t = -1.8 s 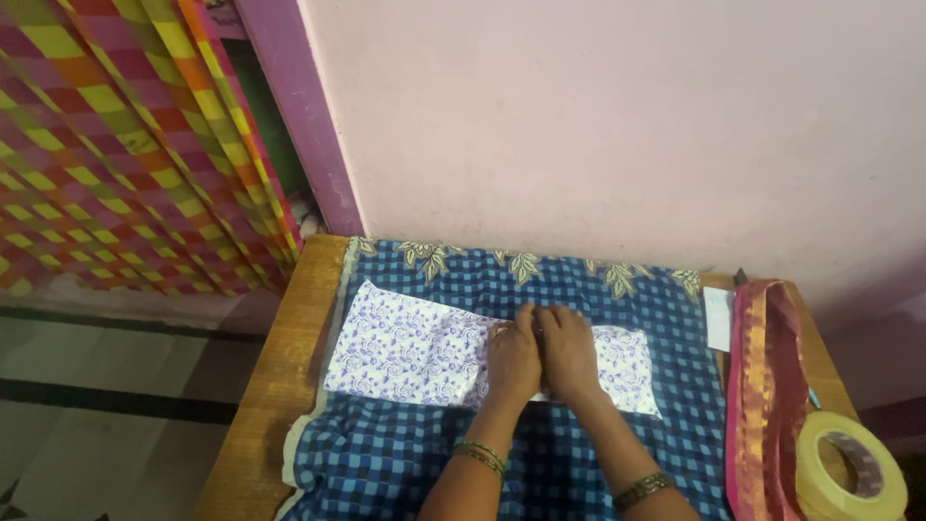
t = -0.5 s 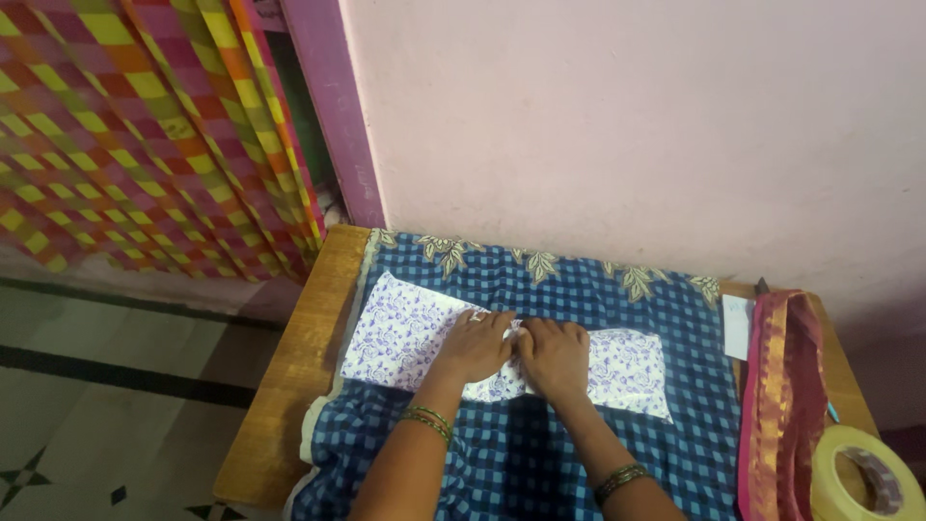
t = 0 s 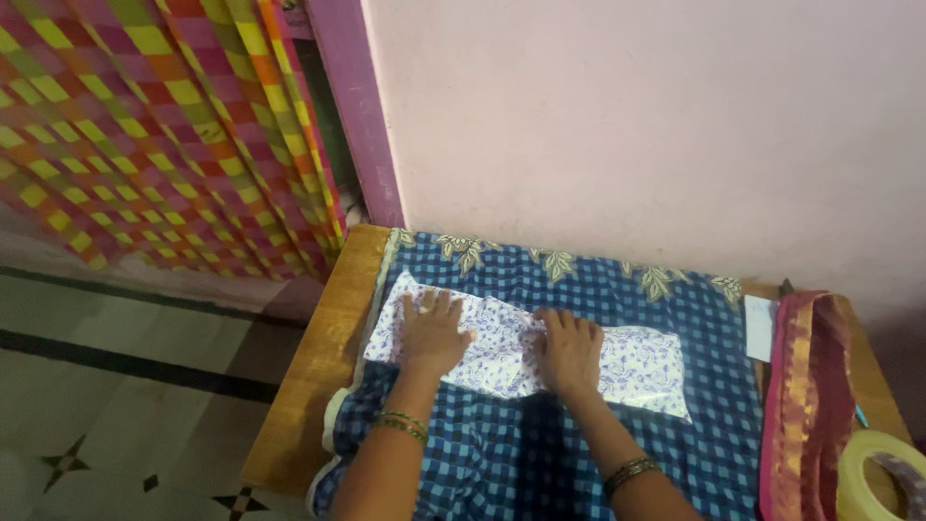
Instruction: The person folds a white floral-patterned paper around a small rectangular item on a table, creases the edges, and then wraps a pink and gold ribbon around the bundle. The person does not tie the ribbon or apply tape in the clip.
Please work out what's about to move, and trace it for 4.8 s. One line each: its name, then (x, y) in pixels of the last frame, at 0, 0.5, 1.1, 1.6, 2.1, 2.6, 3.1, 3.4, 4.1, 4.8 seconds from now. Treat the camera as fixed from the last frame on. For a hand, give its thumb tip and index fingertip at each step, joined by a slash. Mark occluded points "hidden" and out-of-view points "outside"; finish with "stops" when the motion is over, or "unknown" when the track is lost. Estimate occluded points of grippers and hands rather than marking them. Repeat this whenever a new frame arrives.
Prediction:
white and purple floral paper package: (524, 350) (526, 348) (548, 349) (532, 352) (526, 345) (523, 344) (537, 349) (561, 346) (524, 349) (518, 345)
left hand: (475, 330)/(456, 294) (399, 339)/(361, 317) (447, 295)/(449, 280) (383, 331)/(383, 325) (498, 377)/(470, 371) (465, 375)/(467, 366) (487, 355)/(483, 340) (517, 359)/(517, 350) (443, 358)/(459, 349) (430, 361)/(453, 347)
right hand: (541, 337)/(540, 317) (518, 354)/(530, 333) (522, 377)/(523, 331) (522, 376)/(530, 308) (520, 376)/(525, 315) (512, 385)/(521, 315) (513, 384)/(521, 314) (515, 376)/(531, 306) (519, 389)/(526, 319) (512, 387)/(527, 321)

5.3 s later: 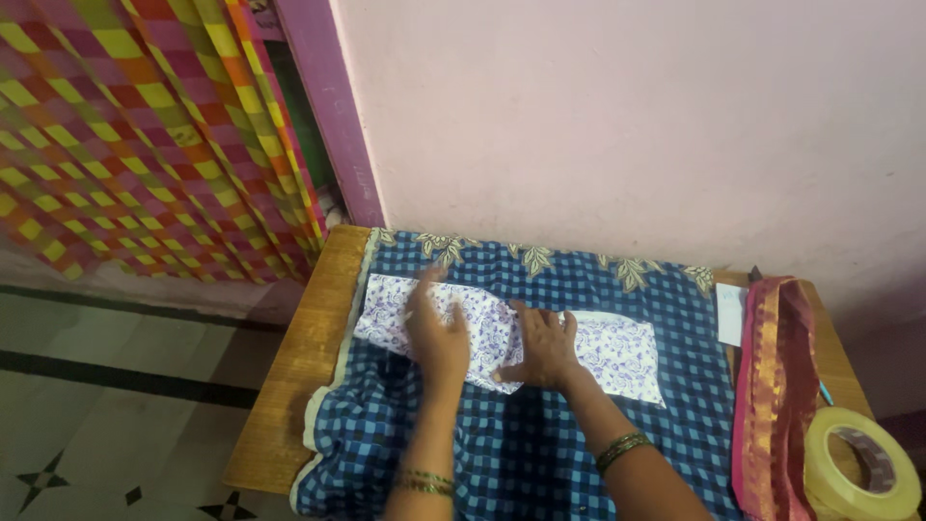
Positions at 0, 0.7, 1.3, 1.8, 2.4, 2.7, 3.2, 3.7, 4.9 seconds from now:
white and purple floral paper package: (506, 342) (516, 348) (520, 343) (572, 337) (575, 344) (576, 336) (575, 338) (562, 333) (589, 336)
left hand: (459, 305)/(436, 270) (429, 344)/(401, 296) (402, 312)/(400, 298) (554, 315)/(558, 296) (611, 335)/(595, 325) (521, 339)/(523, 302) (520, 347)/(492, 326) (487, 329)/(501, 325) (570, 359)/(561, 321)
right hand: (498, 381)/(517, 302) (498, 383)/(514, 309) (502, 380)/(504, 318) (509, 376)/(519, 315) (510, 378)/(524, 330) (510, 369)/(521, 325) (514, 370)/(519, 335) (531, 333)/(521, 309) (639, 333)/(605, 311)

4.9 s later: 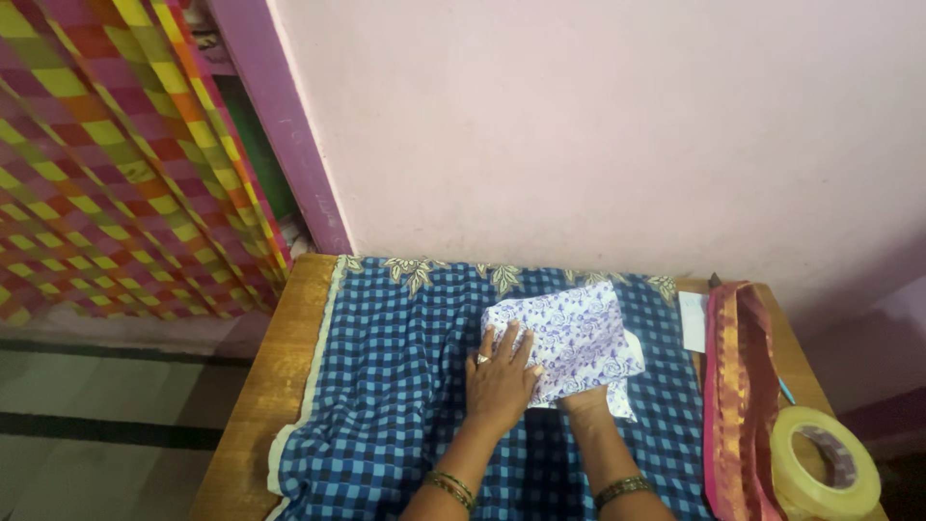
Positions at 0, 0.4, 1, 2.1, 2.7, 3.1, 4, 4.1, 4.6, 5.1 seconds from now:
white and purple floral paper package: (558, 344) (565, 349) (570, 358) (563, 362) (555, 374) (556, 379) (562, 376) (566, 374) (567, 375) (545, 350)
left hand: (540, 370)/(530, 332) (560, 384)/(528, 334) (545, 375)/(539, 339) (566, 376)/(550, 335) (565, 380)/(536, 339) (569, 386)/(538, 343) (553, 415)/(537, 339) (552, 416)/(536, 338) (550, 413)/(538, 338) (526, 397)/(518, 306)
right hand: (606, 338)/(573, 318) (653, 350)/(636, 335) (621, 392)/(615, 378) (631, 362)/(623, 350) (561, 356)/(583, 347) (563, 355)/(585, 345) (569, 389)/(592, 343) (576, 417)/(594, 341) (585, 421)/(598, 349) (559, 405)/(595, 358)

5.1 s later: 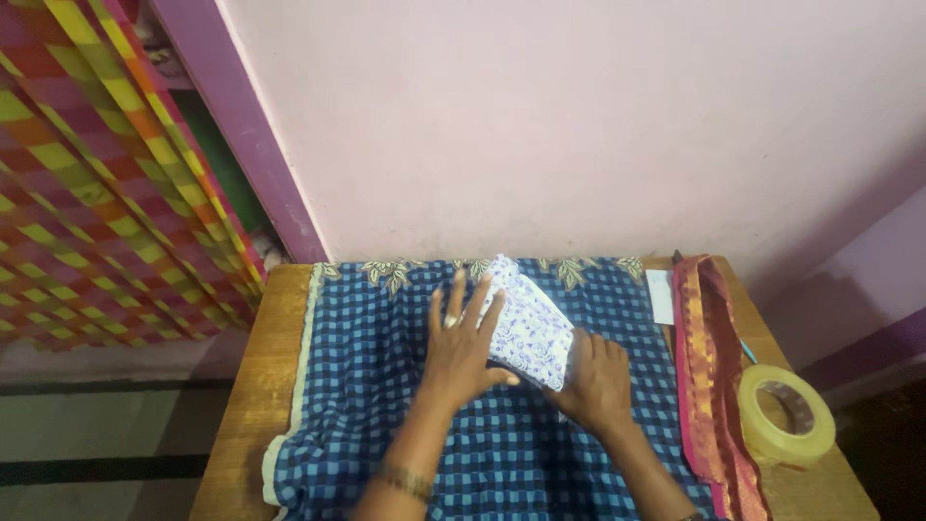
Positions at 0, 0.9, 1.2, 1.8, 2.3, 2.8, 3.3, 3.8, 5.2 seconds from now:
white and purple floral paper package: (527, 330) (509, 323) (512, 331) (524, 356) (519, 353) (522, 356) (528, 357) (529, 353) (526, 337)
left hand: (512, 376)/(498, 290) (539, 343)/(480, 335) (521, 348)/(488, 332) (529, 375)/(482, 334) (526, 373)/(468, 332) (528, 372)/(483, 336) (533, 368)/(471, 325) (536, 379)/(494, 338) (524, 371)/(493, 332)
right hand: (544, 381)/(574, 333) (505, 415)/(542, 352) (530, 366)/(538, 351) (561, 316)/(568, 310) (558, 320)/(574, 315) (552, 317)/(540, 320) (563, 321)/(536, 329) (562, 316)/(536, 318) (534, 331)/(553, 309)

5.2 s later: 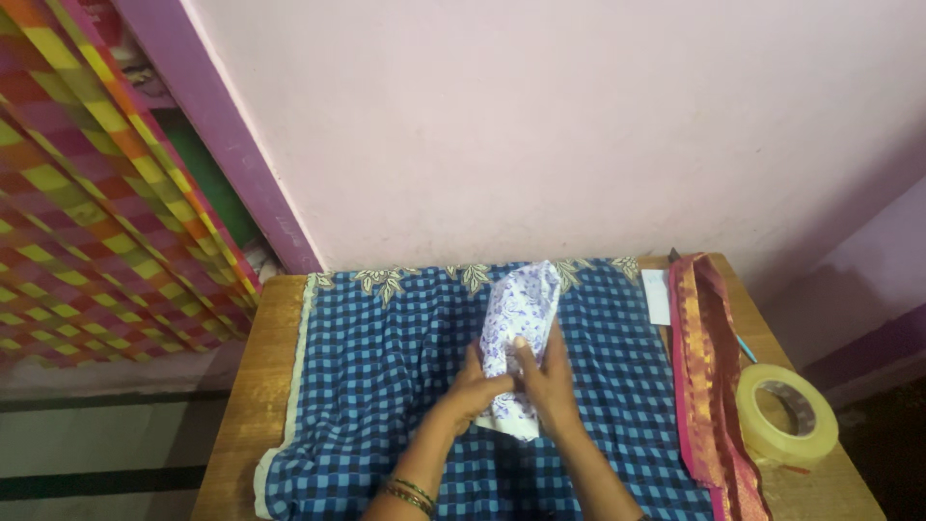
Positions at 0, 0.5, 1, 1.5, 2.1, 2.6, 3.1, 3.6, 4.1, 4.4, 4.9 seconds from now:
white and purple floral paper package: (518, 344) (515, 341) (521, 374) (522, 379) (523, 361) (565, 392) (551, 383) (535, 361) (537, 362) (527, 365) (529, 367)
left hand: (516, 380)/(486, 339) (515, 385)/(469, 323) (495, 397)/(503, 330) (496, 420)/(496, 333) (482, 375)/(504, 327) (514, 368)/(527, 373) (503, 351)/(519, 359) (503, 352)/(493, 351) (511, 351)/(483, 353) (500, 343)/(480, 340) (500, 344)/(477, 344)
right hand: (524, 339)/(544, 315) (558, 332)/(559, 327) (539, 413)/(529, 319) (538, 411)/(525, 332) (541, 402)/(537, 322) (573, 389)/(532, 314) (542, 396)/(521, 317) (505, 367)/(526, 305) (548, 340)/(552, 308) (550, 353)/(555, 334) (562, 345)/(558, 347)

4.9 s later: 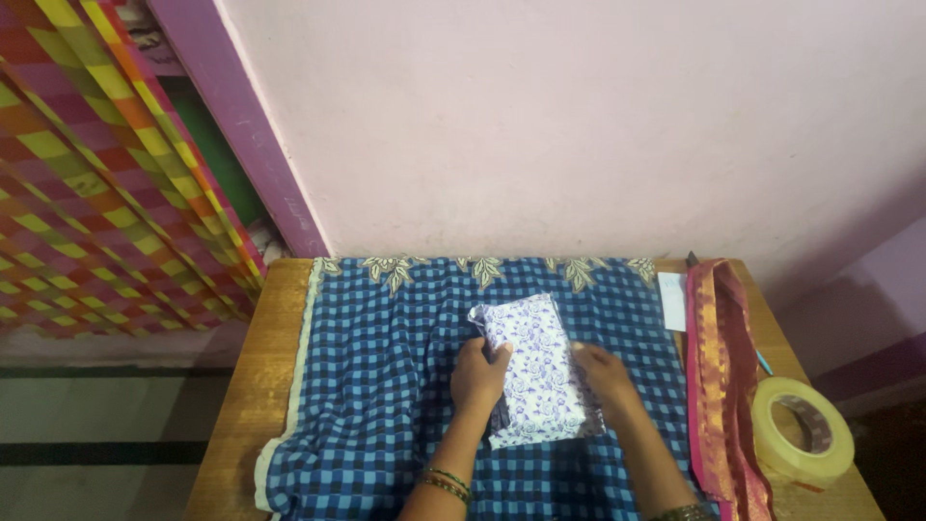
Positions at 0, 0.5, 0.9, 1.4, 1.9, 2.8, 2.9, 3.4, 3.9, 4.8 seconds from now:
white and purple floral paper package: (537, 370) (531, 369) (535, 359) (552, 362) (567, 367) (610, 380) (605, 377) (580, 362) (538, 374) (520, 389)
left hand: (509, 346)/(485, 342) (508, 346)/(501, 355) (526, 345)/(506, 340) (545, 358)/(522, 340) (559, 357)/(531, 342) (599, 374)/(570, 349) (595, 374)/(566, 350) (580, 371)/(544, 348) (530, 364)/(516, 333) (543, 422)/(515, 329)
right hand: (573, 350)/(567, 351) (552, 358)/(549, 356) (558, 353)/(552, 351) (579, 356)/(573, 350) (622, 358)/(607, 354) (660, 384)/(646, 378) (659, 381)/(638, 382) (610, 368)/(614, 361) (597, 371)/(569, 372) (595, 371)/(538, 390)

